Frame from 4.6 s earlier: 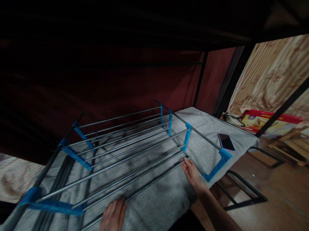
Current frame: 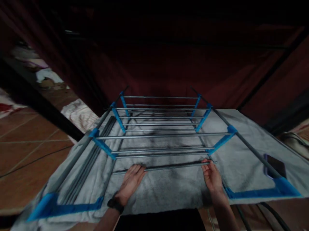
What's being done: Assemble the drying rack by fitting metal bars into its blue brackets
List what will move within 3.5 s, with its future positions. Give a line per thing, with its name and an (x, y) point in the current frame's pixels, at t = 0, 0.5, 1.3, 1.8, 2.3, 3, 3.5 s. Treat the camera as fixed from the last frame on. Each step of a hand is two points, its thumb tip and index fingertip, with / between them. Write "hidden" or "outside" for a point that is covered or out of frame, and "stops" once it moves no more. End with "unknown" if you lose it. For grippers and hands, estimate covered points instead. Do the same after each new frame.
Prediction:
left hand: (145, 173)/(146, 170) (146, 174)/(146, 172) (145, 173)/(146, 170) (144, 173)/(145, 170) (140, 172)/(142, 172) (139, 172)/(143, 170) (141, 176)/(145, 173)

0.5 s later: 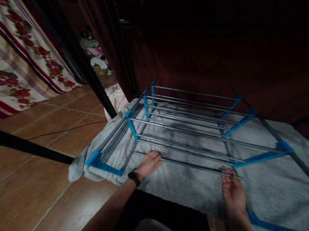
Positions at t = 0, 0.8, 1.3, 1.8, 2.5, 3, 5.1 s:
left hand: (162, 161)/(161, 160) (161, 160)/(161, 158) (159, 160)/(161, 158) (157, 158)/(158, 159) (156, 158)/(159, 157) (157, 161)/(160, 160) (160, 160)/(159, 161)

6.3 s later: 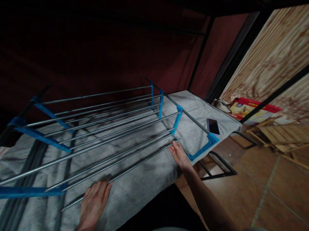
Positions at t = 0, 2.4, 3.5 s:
left hand: (111, 186)/(110, 182) (116, 185)/(113, 189) (119, 181)/(119, 182)

